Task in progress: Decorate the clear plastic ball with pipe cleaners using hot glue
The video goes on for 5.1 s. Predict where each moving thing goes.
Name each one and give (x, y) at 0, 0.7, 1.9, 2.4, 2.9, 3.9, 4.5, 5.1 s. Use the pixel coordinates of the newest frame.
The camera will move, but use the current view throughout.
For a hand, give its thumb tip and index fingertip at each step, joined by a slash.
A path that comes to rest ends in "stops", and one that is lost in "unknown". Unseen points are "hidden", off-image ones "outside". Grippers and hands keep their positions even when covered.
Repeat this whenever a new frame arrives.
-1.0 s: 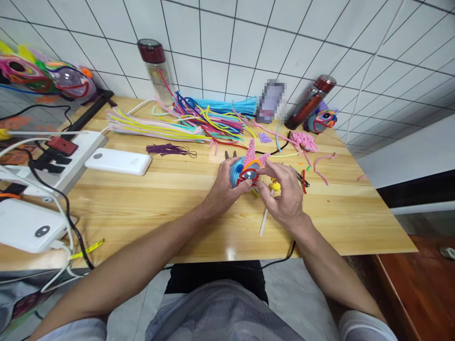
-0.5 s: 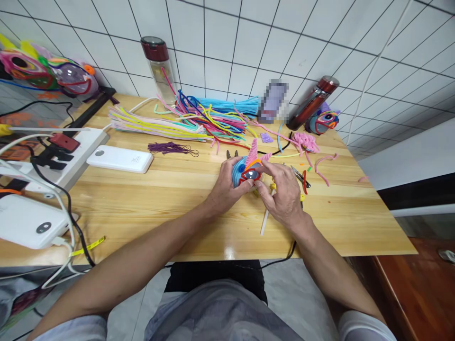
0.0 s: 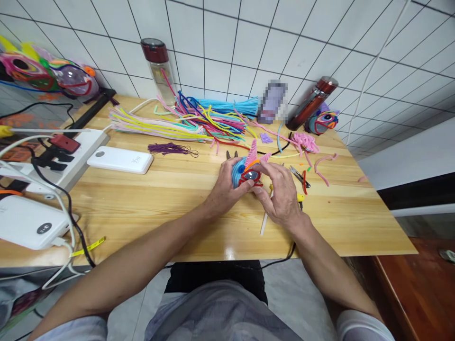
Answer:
left hand: (252, 181)/(241, 159) (251, 181)/(241, 159) (237, 170)/(234, 155) (209, 154)/(218, 146) (208, 152)/(217, 147) (210, 157)/(218, 150) (245, 186)/(230, 153) (251, 203)/(239, 156)
right hand: (255, 187)/(260, 159) (266, 181)/(262, 163) (287, 162)/(284, 166) (304, 153)/(295, 163) (307, 149)/(300, 165) (287, 164)/(290, 162) (277, 164)/(278, 169) (290, 157)/(288, 159)

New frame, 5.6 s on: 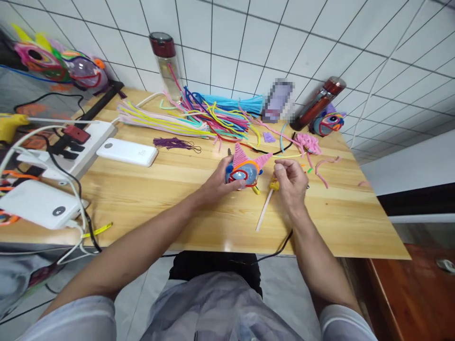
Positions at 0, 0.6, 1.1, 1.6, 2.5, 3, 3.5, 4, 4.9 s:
left hand: (246, 183)/(240, 159) (246, 181)/(238, 158) (239, 178)/(236, 159) (239, 178)/(237, 159) (233, 170)/(239, 157) (240, 177)/(238, 159) (246, 185)/(235, 159) (245, 189)/(235, 160) (219, 155)/(217, 140)
right hand: (276, 164)/(274, 164) (251, 181)/(241, 173) (250, 178)/(243, 170) (249, 180)/(244, 168) (243, 184)/(240, 164) (242, 183)/(240, 164) (282, 160)/(275, 161) (277, 161)/(272, 160) (304, 187)/(303, 188)

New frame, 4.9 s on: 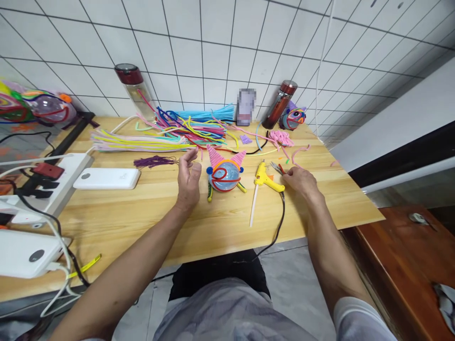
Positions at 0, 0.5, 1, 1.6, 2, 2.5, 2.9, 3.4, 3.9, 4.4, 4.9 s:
short red pipe cleaner: (282, 171) (262, 162) (249, 116) (246, 107) (247, 111) (243, 129) (242, 133) (241, 134) (239, 140) stops
left hand: (198, 162)/(195, 150) (239, 166)/(236, 166) (231, 102)/(226, 114) (234, 103)/(232, 118) (236, 108)/(234, 114) (241, 116)/(243, 123) (250, 125)/(249, 127) (245, 126)/(250, 128) (243, 124)/(243, 124) (242, 114)/(240, 126) (242, 114)/(235, 126)
right hand: (285, 176)/(285, 178) (270, 172)/(270, 176) (260, 128)/(262, 123) (262, 103)/(259, 101) (262, 105)/(257, 106) (254, 118)/(256, 120) (254, 124)/(249, 125) (253, 124)/(244, 127) (253, 125)/(244, 131) (254, 125)/(246, 131) (247, 126)/(245, 120)

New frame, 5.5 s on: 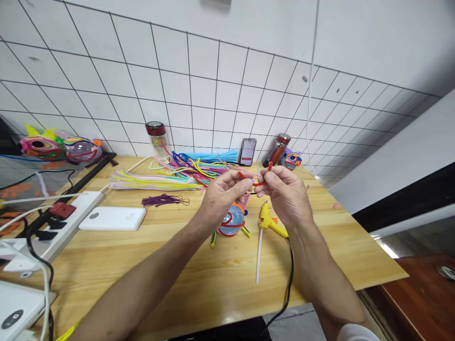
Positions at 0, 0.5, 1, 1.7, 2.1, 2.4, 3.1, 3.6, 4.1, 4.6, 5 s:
short red pipe cleaner: (257, 185) (253, 189) (253, 192) (249, 194) (234, 209) (234, 215) (237, 211) (249, 210) (248, 206) (243, 194) (244, 201)
yellow hot glue gun: (268, 220) (268, 220) (268, 220) (268, 220) (268, 220) (268, 220) (268, 220) (266, 218) (274, 205) (285, 199) (283, 207)
left hand: (255, 180)/(250, 181) (253, 178)/(254, 177) (254, 183)/(252, 176) (254, 182)/(252, 180) (233, 200)/(237, 205) (227, 206)/(232, 211) (233, 193)/(237, 198) (243, 189)/(249, 193) (243, 186)/(248, 186) (239, 176)/(240, 175) (243, 183)/(245, 183)
right hand: (264, 173)/(262, 173) (262, 174)/(258, 184) (257, 175)/(258, 186) (250, 180)/(252, 184) (237, 213)/(241, 213) (236, 216)/(241, 219) (247, 204)/(248, 201) (270, 227)/(270, 216) (275, 217)/(270, 208) (272, 212)/(263, 199) (270, 213)/(266, 210)

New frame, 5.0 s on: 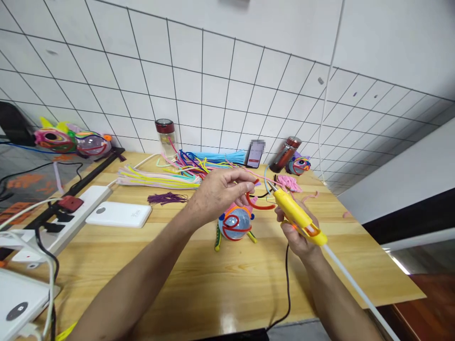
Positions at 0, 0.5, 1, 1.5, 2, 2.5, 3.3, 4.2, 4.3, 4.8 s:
short red pipe cleaner: (256, 207) (259, 212) (258, 212) (258, 213) (258, 213) (251, 207) (260, 214) (263, 195) stops
yellow hot glue gun: (297, 215) (296, 220) (295, 220) (296, 220) (296, 220) (321, 222) (289, 226) (283, 235) stops
left hand: (255, 187)/(258, 188) (260, 190)/(262, 192) (259, 193)/(261, 196) (260, 193)/(260, 196) (259, 192)/(261, 194) (252, 186)/(257, 188) (265, 192)/(267, 192) (263, 181)/(263, 179) (262, 180)/(262, 176) (260, 181)/(262, 182)
right hand: (282, 220)/(277, 216) (278, 221)/(275, 222) (279, 218)/(277, 224) (279, 219)/(279, 227) (279, 220)/(279, 225) (300, 226)/(307, 216) (284, 228)/(286, 218) (273, 183)/(276, 182) (271, 180)/(272, 179) (267, 180)/(268, 180)

